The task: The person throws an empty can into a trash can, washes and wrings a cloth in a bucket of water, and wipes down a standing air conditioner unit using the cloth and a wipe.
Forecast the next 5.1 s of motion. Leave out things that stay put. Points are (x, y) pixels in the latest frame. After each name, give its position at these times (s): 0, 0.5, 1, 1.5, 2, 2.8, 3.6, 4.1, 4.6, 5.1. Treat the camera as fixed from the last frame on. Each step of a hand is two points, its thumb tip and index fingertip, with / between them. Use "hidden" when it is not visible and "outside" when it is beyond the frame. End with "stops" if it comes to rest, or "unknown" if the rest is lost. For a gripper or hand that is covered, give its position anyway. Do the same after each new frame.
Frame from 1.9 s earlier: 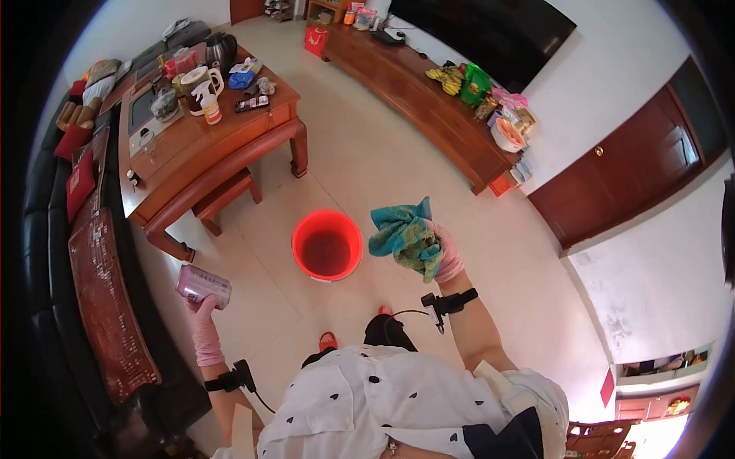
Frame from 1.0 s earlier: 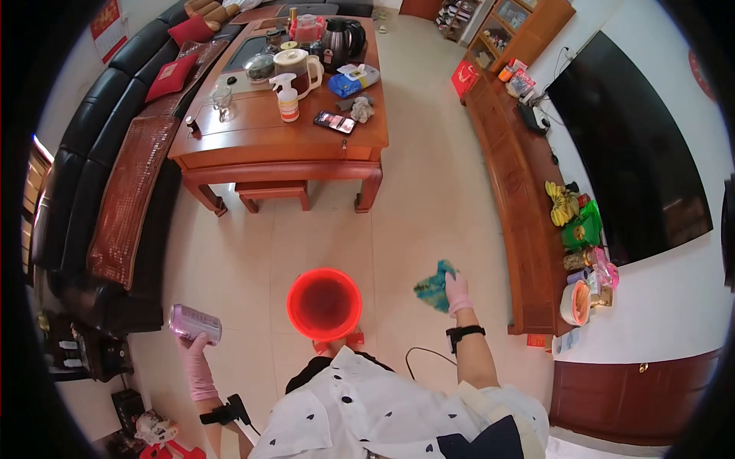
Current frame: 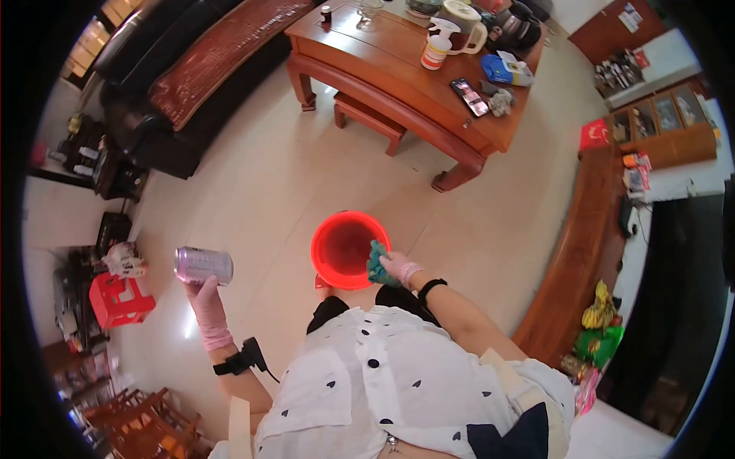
purple drink can: (203, 265) (250, 323) (282, 236) (369, 127) (373, 118) (443, 82) (427, 108) (423, 116) (424, 122) (462, 148)
teal and green cloth: (380, 264) (381, 251) (383, 244) (383, 244) (383, 244) hidden hidden hidden hidden hidden
left hand: (213, 276)/(196, 256) (263, 329)/(231, 315) (299, 237)/(261, 232) (391, 128)/(345, 124) (394, 118)/(350, 117) (464, 86)/(410, 74) (446, 110)/(416, 104) (438, 117)/(412, 112) (442, 125)/(412, 118) (483, 157)/(439, 128)
right hand: (378, 253)/(376, 259) (406, 264)/(405, 250) (506, 112)/(522, 79) (505, 111)/(485, 75) (496, 69)/(497, 45) (508, 83)/(503, 78) (488, 90)/(497, 66) (480, 100)/(494, 72) (480, 99)/(492, 69) (508, 127)/(499, 86)

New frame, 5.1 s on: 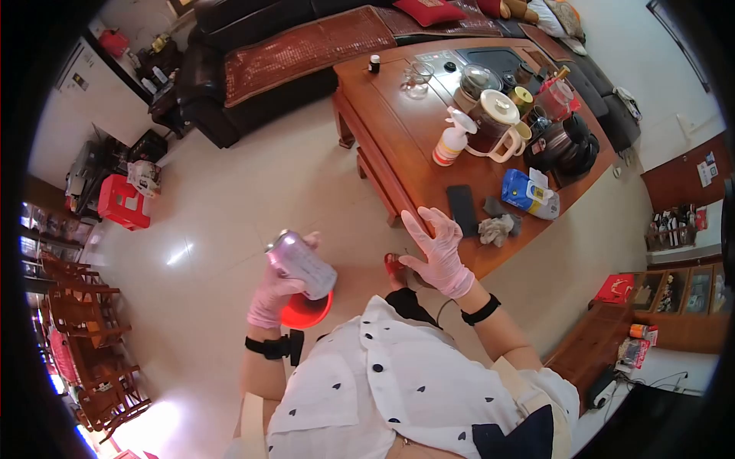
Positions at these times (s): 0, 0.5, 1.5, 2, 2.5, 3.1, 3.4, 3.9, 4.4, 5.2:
purple drink can: (301, 264) (309, 334) (325, 363) (251, 453) outside outside outside outside (198, 441) (239, 315)
left hand: (304, 283)/(304, 235) (313, 353)/(315, 304) (331, 384)/(319, 336) outside/(239, 441) outside outside outside outside (208, 444)/(196, 435) (248, 326)/(242, 305)
right hand: (407, 259)/(407, 215) (339, 322)/(330, 302) (579, 366)/(567, 346) (467, 441)/(433, 428) outside (224, 454)/(219, 430) (223, 457)/(211, 436) outside/(207, 457) (284, 394)/(277, 378) (341, 328)/(361, 311)

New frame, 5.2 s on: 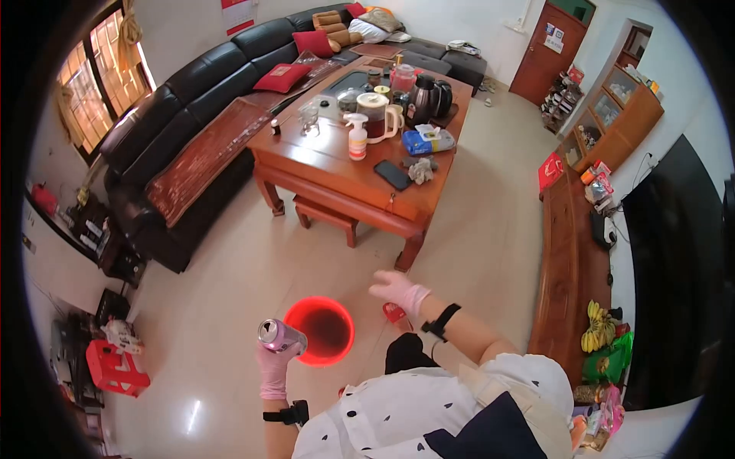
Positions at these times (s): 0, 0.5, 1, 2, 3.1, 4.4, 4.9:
purple drink can: (283, 337) (308, 256) (256, 356) hidden hidden hidden hidden
crumpled light grey wipe: (420, 171) (419, 171) (391, 198) hidden hidden hidden hidden
left hand: (297, 342)/(280, 327) (323, 257)/(304, 249) (270, 347)/(252, 349) unknown
right hand: (371, 286)/(375, 271) (416, 187)/(412, 171) (381, 189)/(376, 189) unknown

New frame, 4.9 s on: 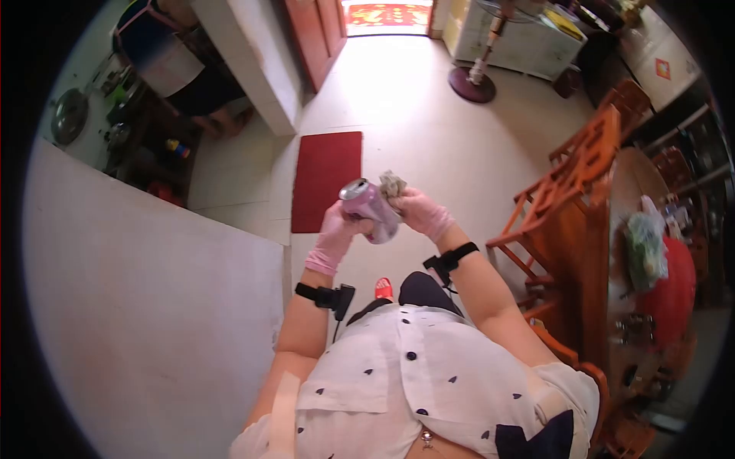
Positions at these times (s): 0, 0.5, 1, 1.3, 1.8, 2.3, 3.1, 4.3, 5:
purple drink can: (370, 210) (311, 153) (218, 185) (177, 193) (143, 234) (153, 225) hidden hidden hidden
crumpled light grey wipe: (393, 186) hidden hidden hidden (145, 246) (157, 225) hidden hidden hidden
left hand: (373, 225)/(370, 198) (322, 163)/(314, 153) (218, 181)/(207, 184) (173, 189)/(166, 194) (137, 244)/(137, 253) (158, 238)/(170, 249) (257, 180)/(242, 205) outside unknown
right hand: (391, 199)/(382, 192) (318, 170)/(308, 153) (220, 179)/(216, 185) (176, 190)/(177, 198) (142, 229)/(143, 235) (149, 216)/(153, 224) (199, 227)/(227, 214) outside unknown

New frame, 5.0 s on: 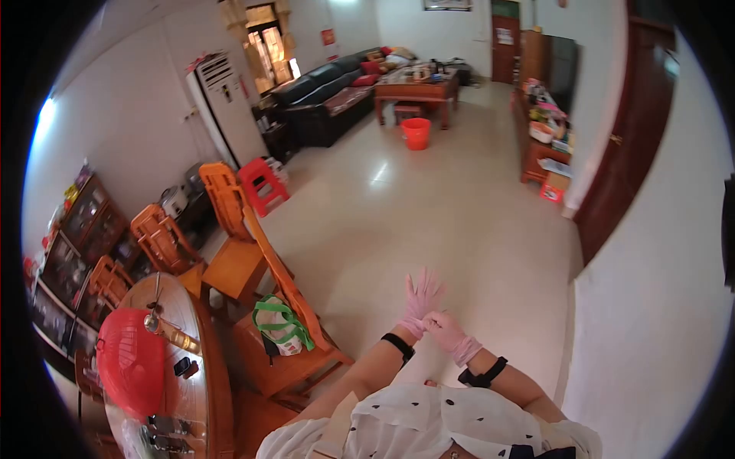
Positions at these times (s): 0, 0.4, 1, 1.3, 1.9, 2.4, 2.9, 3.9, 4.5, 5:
left hand: (437, 302)/(439, 278) (412, 191)/(411, 191) (439, 107)/(439, 110) (418, 90)/(419, 92) (418, 83)/(418, 83) (408, 83)/(409, 86) (401, 116)/(399, 119) (406, 126)/(399, 123) (405, 123)/(399, 121) (382, 126)/(381, 132)
right hand: (423, 319)/(421, 323) (418, 163)/(415, 168) (442, 103)/(441, 110) (413, 91)/(417, 85) (417, 90)/(418, 86) (412, 97)/(412, 98) (418, 123)/(418, 122) (413, 123)/(413, 127) (417, 127)/(417, 127) (423, 117)/(425, 120)

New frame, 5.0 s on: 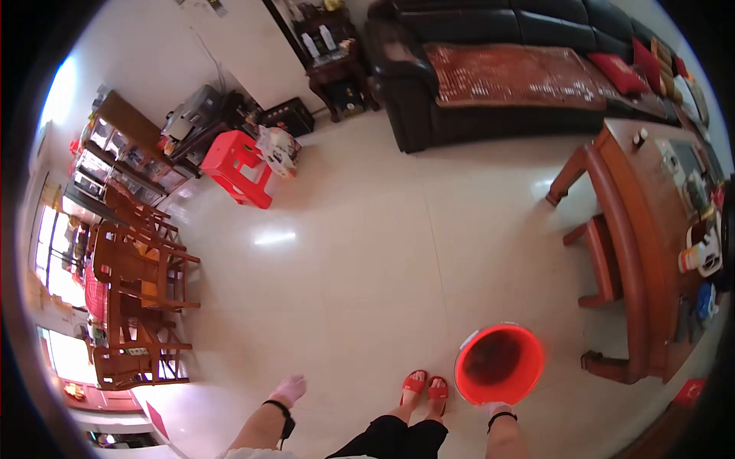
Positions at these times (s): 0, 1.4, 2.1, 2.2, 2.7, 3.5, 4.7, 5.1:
white printed plastic package: (278, 150) (278, 150) (282, 159) (282, 159) (269, 99) (316, 85) (361, 105) (361, 105)
left hand: (303, 380)/(302, 376) (238, 145)/(236, 150) (277, 162)/(268, 168) (276, 160)/(271, 168) (261, 98)/(266, 98) (302, 85)/(306, 85) (345, 85)/(345, 95) (324, 113)/(325, 109)
right hand: (478, 401)/(491, 392) (465, 200)/(479, 199) (290, 188)/(311, 195) (282, 188)/(303, 195) (276, 234)/(296, 243) (410, 193)/(419, 204) (357, 143)/(369, 166) (382, 261)/(396, 282)

